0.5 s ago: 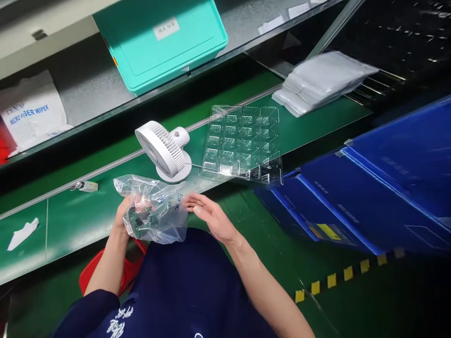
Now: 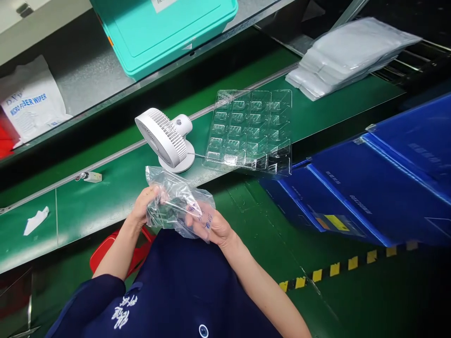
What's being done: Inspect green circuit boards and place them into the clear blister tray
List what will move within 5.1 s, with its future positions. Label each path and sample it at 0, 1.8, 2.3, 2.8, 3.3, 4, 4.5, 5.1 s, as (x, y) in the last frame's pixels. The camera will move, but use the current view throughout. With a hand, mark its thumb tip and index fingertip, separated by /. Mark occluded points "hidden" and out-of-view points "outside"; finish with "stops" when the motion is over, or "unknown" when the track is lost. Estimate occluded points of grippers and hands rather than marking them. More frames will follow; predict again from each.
clear plastic bag: (178, 204) (202, 219) (202, 221) (202, 223) (176, 197) (193, 220) (203, 212) (220, 223)
stack of green circuit boards: (171, 207) (199, 218) (199, 219) (199, 220) (202, 207) (207, 215) (199, 218) (225, 231)
right hand: (193, 213)/(187, 209) (211, 204)/(185, 208) unknown

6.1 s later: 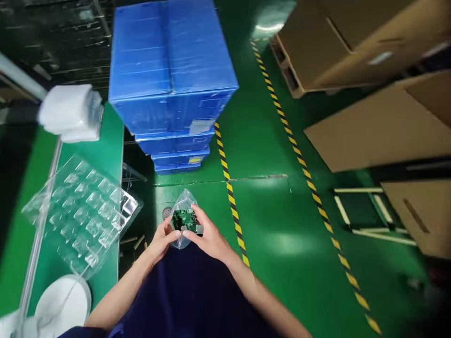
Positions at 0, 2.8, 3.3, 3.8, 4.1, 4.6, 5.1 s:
clear plastic bag: (184, 218) hidden (240, 18) outside outside outside outside
stack of green circuit boards: (185, 220) hidden hidden outside outside outside outside

